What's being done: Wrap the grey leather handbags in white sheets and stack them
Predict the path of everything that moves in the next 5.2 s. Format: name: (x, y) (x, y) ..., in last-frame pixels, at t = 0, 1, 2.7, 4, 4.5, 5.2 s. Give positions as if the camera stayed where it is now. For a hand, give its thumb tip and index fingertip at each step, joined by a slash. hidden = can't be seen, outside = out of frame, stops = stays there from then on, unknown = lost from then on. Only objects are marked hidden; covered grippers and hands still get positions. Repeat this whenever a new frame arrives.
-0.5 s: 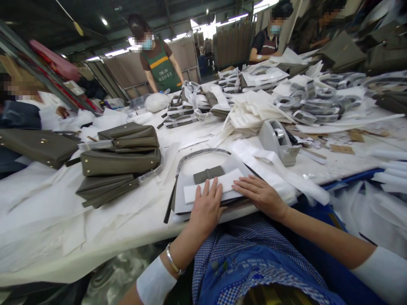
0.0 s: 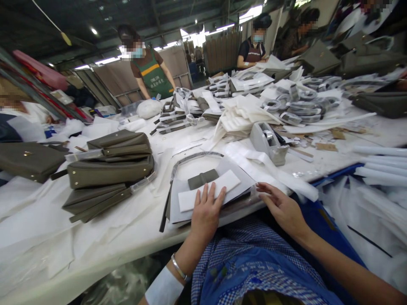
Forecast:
grey leather handbag with white lining sheet: (207, 187) (199, 185) (195, 183) (199, 191) (195, 188) (197, 186)
folded white foam pad: (209, 191) (195, 189) (195, 186) (202, 196) (198, 191) (200, 190)
thin white wrapping strip: hidden hidden hidden (220, 171) (216, 179) (223, 183)
left hand: (216, 204)/(225, 189) (207, 201)/(208, 184) (202, 198)/(208, 182) (208, 208)/(217, 196) (206, 202)/(213, 189) (222, 205)/(224, 187)
right hand: (261, 196)/(258, 184) (239, 185)/(234, 177) unknown

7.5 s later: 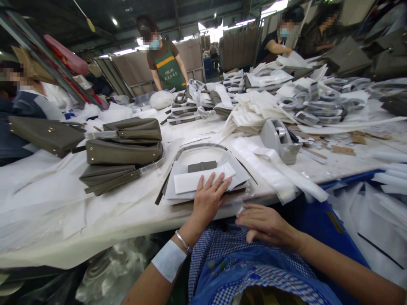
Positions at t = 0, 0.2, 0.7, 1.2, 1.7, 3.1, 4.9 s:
right hand: (246, 229)/(236, 219) (242, 191)/(235, 182) (239, 191)/(232, 192) (238, 192)/(231, 191) (255, 204)/(239, 199) (229, 175)/(224, 178) unknown

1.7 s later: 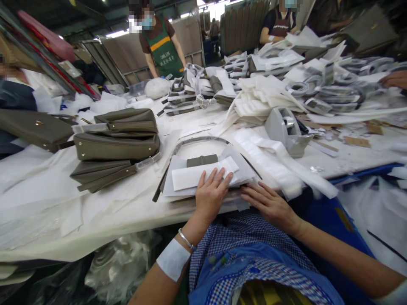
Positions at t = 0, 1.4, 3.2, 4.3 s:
left hand: (226, 187)/(232, 174) (225, 186)/(228, 182) (221, 187)/(229, 176) (222, 187)/(229, 176)
right hand: (259, 201)/(241, 196) (232, 172)/(226, 175) unknown

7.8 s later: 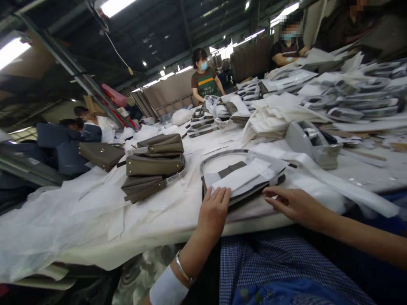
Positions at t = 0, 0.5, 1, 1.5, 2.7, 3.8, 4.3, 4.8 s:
grey leather handbag with white lining sheet: (238, 179) (234, 177) (225, 171) (227, 174) (236, 177) (241, 185) (244, 181) (244, 181)
folded white foam pad: (239, 179) (235, 176) (222, 169) (225, 171) (237, 176) (244, 186) (246, 182) (246, 182)
thin white wrapping strip: (261, 169) (252, 159) (236, 151) (240, 155) (258, 162) hidden (268, 170) (269, 171)
thin white wrapping strip: hidden hidden (281, 157) (276, 161) hidden (217, 169) (228, 191) (232, 198)
left hand: (225, 201)/(230, 190) (231, 208)/(225, 187) (215, 202)/(209, 188) (216, 202)/(210, 187) (229, 205)/(232, 194) (238, 211)/(243, 202) (239, 213)/(241, 202) (238, 211)/(236, 197)
right hand: (267, 199)/(262, 195) (253, 197)/(251, 187) (287, 171)/(279, 164) (281, 173)/(277, 175) (255, 205)/(243, 207) (210, 154)/(211, 156) (238, 193)/(231, 195) (247, 208)/(239, 209)

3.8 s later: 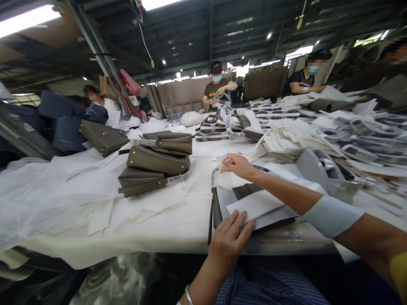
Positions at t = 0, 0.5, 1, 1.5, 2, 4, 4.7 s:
thin white wrapping strip: (225, 180) (239, 207) (244, 216) (246, 216) (245, 217) (239, 207) (241, 210)
left hand: (246, 232)/(253, 222) (247, 234)/(251, 222) (246, 232)/(247, 215) (244, 233)/(249, 218) (242, 229)/(248, 217) (239, 223)/(243, 208) (241, 229)/(243, 206)
right hand: (222, 162)/(222, 164) (250, 211)/(241, 212) (260, 231)/(251, 231) (231, 194)/(230, 198) (255, 220)/(244, 215) unknown

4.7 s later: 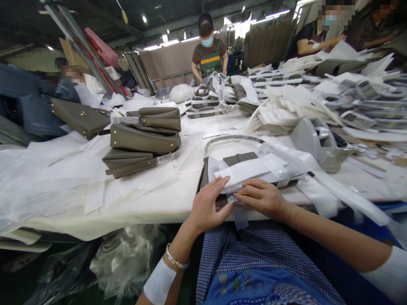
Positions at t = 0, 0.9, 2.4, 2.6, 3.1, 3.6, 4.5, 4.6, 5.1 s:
thin white wrapping strip: (275, 164) (277, 166) (273, 160) (274, 156) (276, 162) (278, 163) (277, 163) (275, 163) hidden
thin white wrapping strip: (229, 183) (225, 177) stops
left hand: (229, 200)/(231, 178) (227, 193)/(235, 181) (224, 192)/(230, 178) (222, 193)/(230, 178) (220, 192)/(229, 177) (221, 193)/(230, 178) stops
right hand: (242, 198)/(234, 197) (249, 216)/(236, 215) (226, 167)/(226, 167) (239, 164)/(237, 162) (338, 132)/(337, 141) unknown

